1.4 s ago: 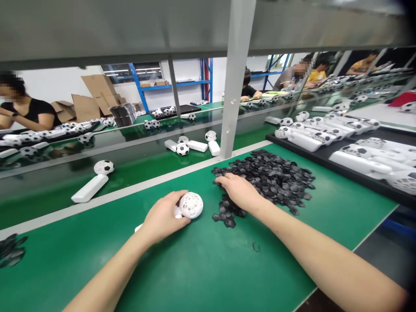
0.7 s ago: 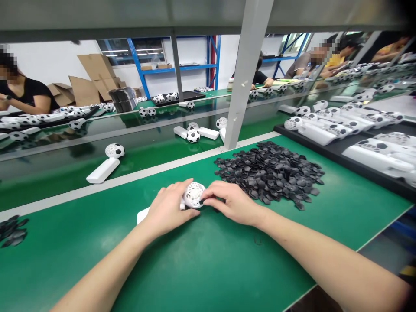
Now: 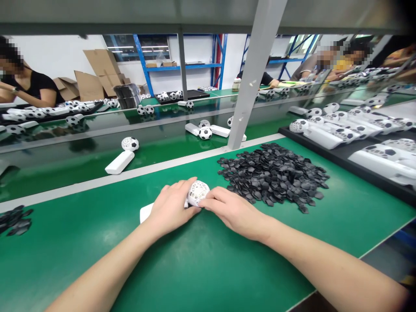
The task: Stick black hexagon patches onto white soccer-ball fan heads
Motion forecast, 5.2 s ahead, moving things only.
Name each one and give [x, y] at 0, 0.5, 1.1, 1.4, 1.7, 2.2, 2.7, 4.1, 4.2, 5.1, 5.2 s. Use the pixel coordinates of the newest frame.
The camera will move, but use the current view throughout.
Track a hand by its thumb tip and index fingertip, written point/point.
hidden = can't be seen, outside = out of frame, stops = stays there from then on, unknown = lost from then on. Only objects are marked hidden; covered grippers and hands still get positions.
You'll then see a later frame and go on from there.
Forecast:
left hand: [199, 206]/[197, 179] [206, 208]/[198, 182] [205, 210]/[198, 189] [205, 212]/[200, 188] [190, 209]/[200, 186] [182, 202]/[198, 181] [201, 211]/[204, 184] [208, 208]/[197, 186] [208, 206]/[197, 187] stops
right hand: [210, 206]/[198, 205] [201, 204]/[204, 205] [201, 208]/[199, 185] [211, 181]/[210, 176] [225, 178]/[224, 180] [215, 185]/[210, 188] [214, 185]/[210, 190] [205, 201]/[209, 200] stops

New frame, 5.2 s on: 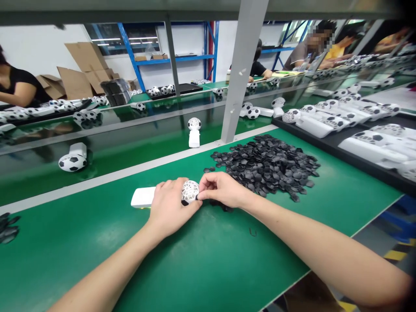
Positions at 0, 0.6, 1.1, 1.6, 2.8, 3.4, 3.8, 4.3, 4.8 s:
white soccer-ball handheld fan: [188, 192] [187, 194] [190, 198] [188, 199] [182, 195] stops
black hexagon patch: [197, 197] [196, 200] [196, 205] [186, 208] [178, 206] [178, 204] hidden hidden hidden
black hexagon patch: hidden hidden hidden hidden [193, 200] [191, 199] [190, 201] [176, 204] [173, 203]
left hand: [200, 198]/[191, 185] [199, 200]/[191, 185] [201, 212]/[193, 184] [195, 212]/[199, 189] [190, 209]/[194, 183] [192, 203]/[194, 184] [193, 206]/[187, 185] [178, 209]/[190, 185] [187, 204]/[188, 186]
right hand: [196, 197]/[201, 194] [196, 202]/[189, 183] [203, 169]/[202, 166] [204, 172]/[205, 170] [196, 198]/[194, 200] [192, 196]/[198, 193] [205, 192]/[204, 192] [207, 188]/[204, 191] [198, 195]/[195, 196]

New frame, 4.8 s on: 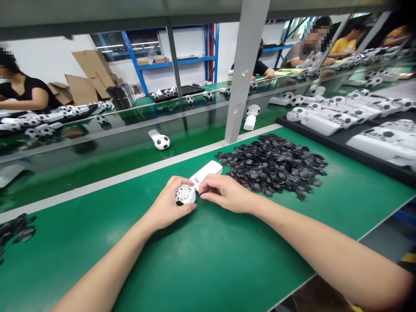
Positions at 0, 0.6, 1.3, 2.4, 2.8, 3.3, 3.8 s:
white soccer-ball handheld fan: [187, 194] [186, 195] [186, 195] [137, 150] [143, 148] [157, 142] [157, 142]
left hand: [194, 204]/[194, 186] [192, 204]/[193, 186] [195, 201]/[194, 188] [147, 163]/[136, 150] [150, 163]/[143, 150] [147, 157]/[142, 161] [143, 158]/[136, 165]
right hand: [204, 195]/[201, 196] [202, 190]/[201, 192] [195, 198]/[195, 198] [198, 205]/[199, 210] [200, 207]/[199, 211] [197, 212]/[197, 208] [197, 215]/[196, 207]

